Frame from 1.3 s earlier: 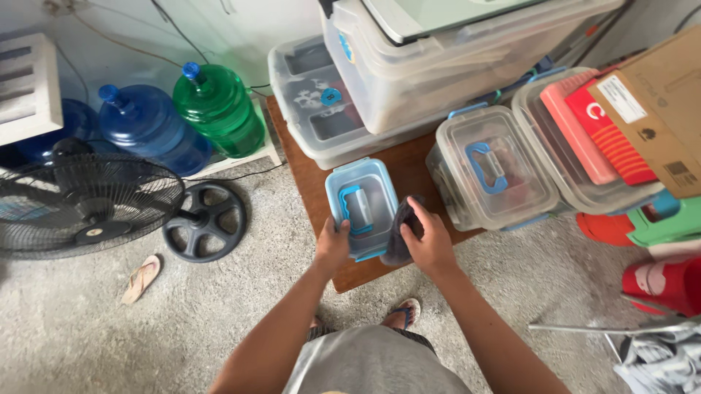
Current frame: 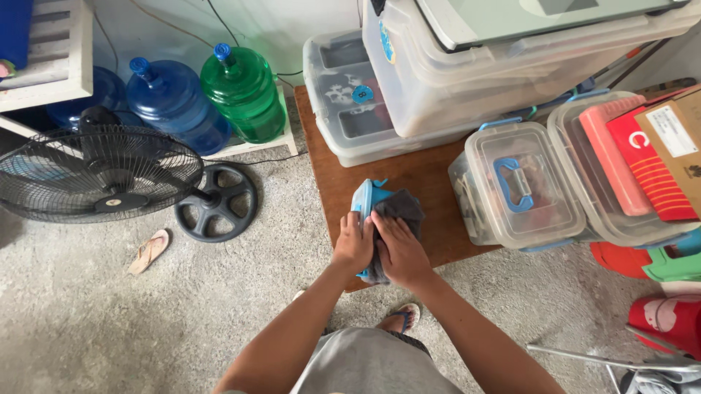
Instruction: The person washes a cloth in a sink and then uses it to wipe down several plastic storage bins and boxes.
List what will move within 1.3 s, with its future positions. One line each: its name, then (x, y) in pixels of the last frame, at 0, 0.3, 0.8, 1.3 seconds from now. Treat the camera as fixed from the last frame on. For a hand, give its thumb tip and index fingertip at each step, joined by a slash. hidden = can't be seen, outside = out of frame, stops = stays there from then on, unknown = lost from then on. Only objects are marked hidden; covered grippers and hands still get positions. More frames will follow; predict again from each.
right hand: (379, 240)/(374, 212) (376, 204)/(376, 177) (380, 243)/(376, 216) (388, 191)/(389, 187)

